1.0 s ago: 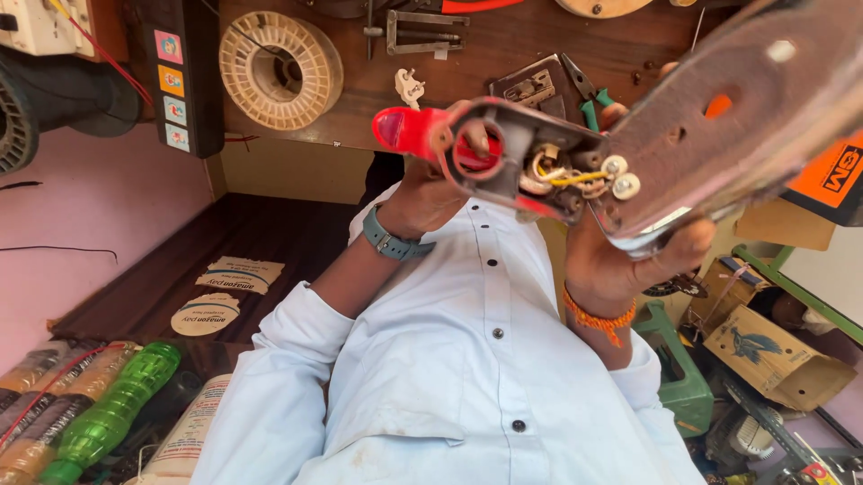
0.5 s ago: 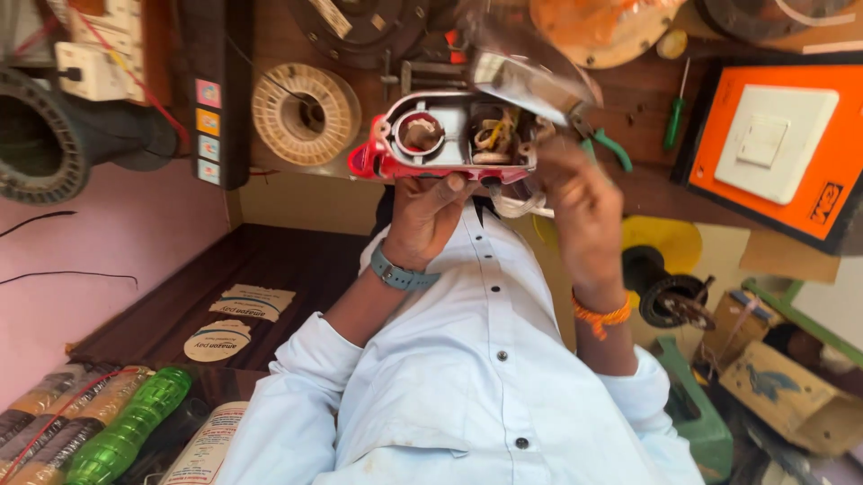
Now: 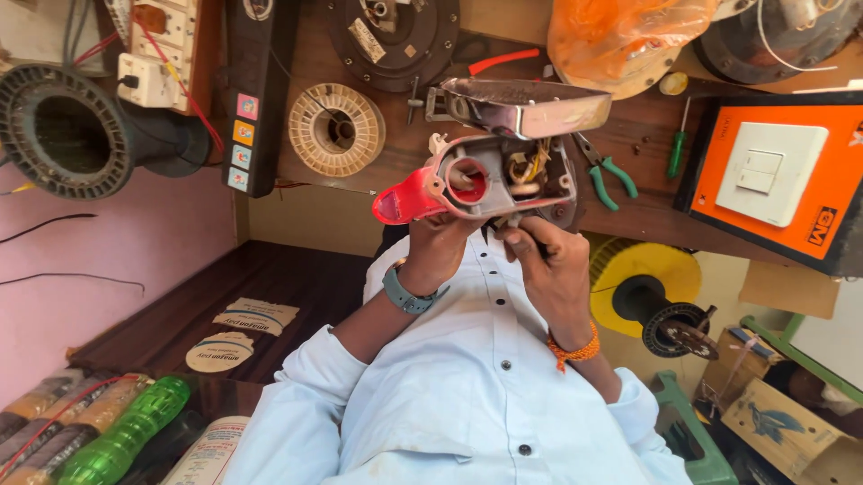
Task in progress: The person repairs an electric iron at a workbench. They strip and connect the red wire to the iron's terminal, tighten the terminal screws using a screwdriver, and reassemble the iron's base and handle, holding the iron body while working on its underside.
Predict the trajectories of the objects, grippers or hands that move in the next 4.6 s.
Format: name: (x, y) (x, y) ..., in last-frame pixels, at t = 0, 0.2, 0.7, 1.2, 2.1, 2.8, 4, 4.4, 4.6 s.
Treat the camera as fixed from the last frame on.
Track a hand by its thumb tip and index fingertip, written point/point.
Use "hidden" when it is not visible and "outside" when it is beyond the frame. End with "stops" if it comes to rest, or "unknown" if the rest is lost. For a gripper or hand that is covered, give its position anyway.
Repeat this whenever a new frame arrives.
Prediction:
electric iron body with red handle and chrome cover: (492, 164) (495, 169) (484, 163) (499, 177) (500, 213) (511, 210) (512, 198) (512, 226) (502, 211)
left hand: (482, 216)/(471, 186) (487, 219)/(481, 192) (476, 210)/(464, 176) (490, 225)/(485, 199) (462, 244)/(450, 220) (478, 235)/(470, 210) (479, 239)/(472, 204) (465, 249)/(472, 239) (465, 249)/(453, 225)
right hand: (510, 229)/(507, 230) (523, 231)/(516, 241) (525, 225)/(523, 223) (518, 225)/(528, 236) (514, 255)/(504, 251) (539, 265)/(524, 256) (698, 228)/(700, 176) (655, 223)/(631, 160) (616, 237)/(602, 235)

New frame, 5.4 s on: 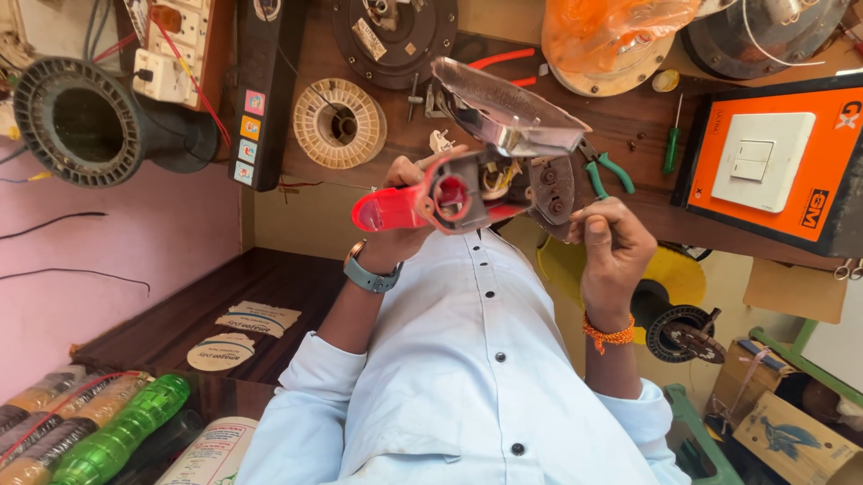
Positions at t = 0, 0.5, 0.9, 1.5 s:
electric iron body with red handle and chrome cover: (475, 172) (484, 124) (521, 90) (586, 100)
left hand: (438, 217)/(426, 189) (475, 166)/(468, 124) (508, 115)/(511, 70) (607, 163)/(627, 120)
right hand: (594, 216)/(579, 219) (658, 225)/(636, 226) (703, 249)/(676, 246) (795, 332)/(785, 336)

